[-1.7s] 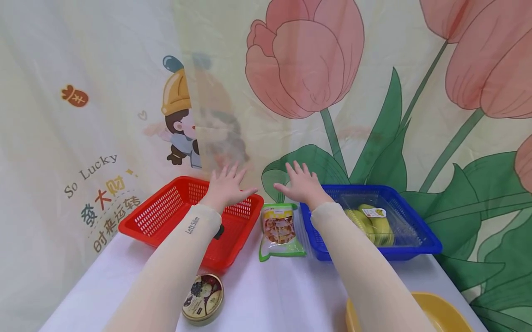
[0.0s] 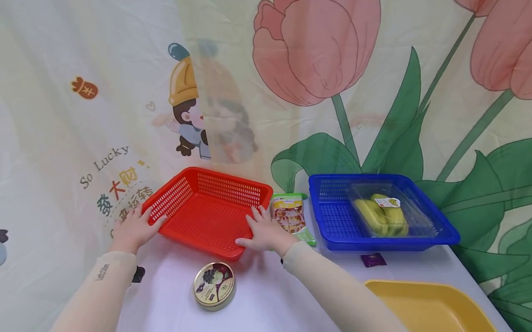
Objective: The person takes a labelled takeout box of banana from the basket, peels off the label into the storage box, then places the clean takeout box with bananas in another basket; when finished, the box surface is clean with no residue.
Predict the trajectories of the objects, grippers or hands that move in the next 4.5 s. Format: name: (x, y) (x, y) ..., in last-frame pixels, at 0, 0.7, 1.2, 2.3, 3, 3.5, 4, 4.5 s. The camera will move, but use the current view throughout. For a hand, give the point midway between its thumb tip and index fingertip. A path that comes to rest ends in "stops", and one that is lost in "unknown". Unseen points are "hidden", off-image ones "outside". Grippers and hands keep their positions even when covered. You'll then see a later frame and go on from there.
left hand: (155, 213) (151, 218) (150, 221) (217, 191) (277, 213) (311, 212) (327, 220) (329, 223)

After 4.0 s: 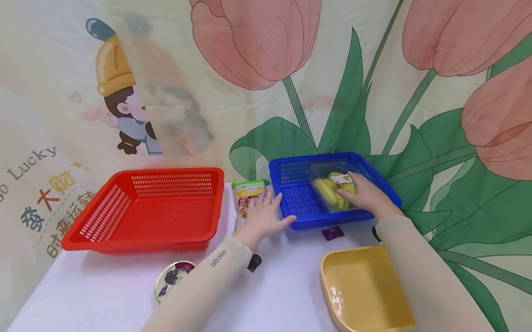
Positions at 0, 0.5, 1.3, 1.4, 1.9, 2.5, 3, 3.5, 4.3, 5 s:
clear takeout box of bananas: (339, 187) (339, 187) (339, 187) (339, 187) (339, 185) (334, 186) (332, 187) (333, 187) (340, 171) (327, 175)
white banana label sticker: (342, 179) (342, 179) (342, 179) (342, 179) (338, 177) (333, 178) (334, 178) (332, 178) (341, 158) (330, 161)
right hand: (343, 181) (360, 189) (360, 193) (358, 193) (356, 190) (351, 189) (351, 188) (351, 190) (362, 176) (356, 179)

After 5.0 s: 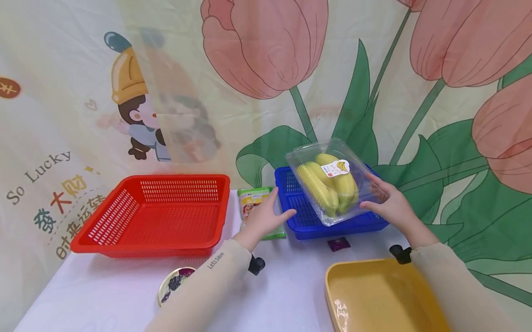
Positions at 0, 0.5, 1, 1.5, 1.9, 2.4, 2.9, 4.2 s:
clear takeout box of bananas: (332, 183) (320, 191) (308, 204) (303, 210) (297, 212) (289, 220) (278, 236) (261, 276)
white banana label sticker: (336, 169) (325, 177) (314, 187) (306, 193) (298, 194) (290, 204) (278, 219) (260, 261)
left hand: (285, 198) (275, 175) (272, 165) (271, 178) (264, 187) (254, 201) (240, 224) (223, 279)
right hand: (363, 187) (355, 196) (345, 206) (339, 211) (335, 206) (326, 205) (309, 215) (287, 249)

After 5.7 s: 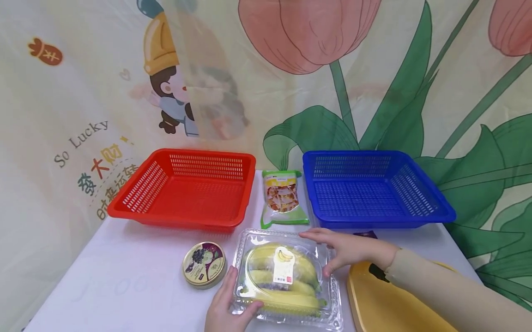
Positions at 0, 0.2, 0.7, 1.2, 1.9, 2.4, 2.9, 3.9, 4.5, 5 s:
right hand: (309, 255) (308, 254) (307, 252) (296, 252) (288, 264) stops

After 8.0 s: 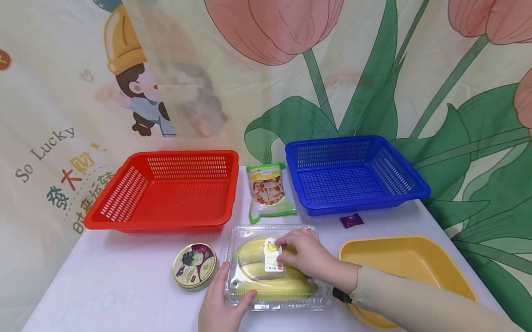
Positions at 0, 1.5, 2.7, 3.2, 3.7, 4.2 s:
white banana label sticker: (273, 255) (286, 251) (365, 265) (377, 274) (369, 280) (366, 283)
right hand: (275, 252) (288, 250) (371, 263) (381, 272) (371, 278) (369, 281)

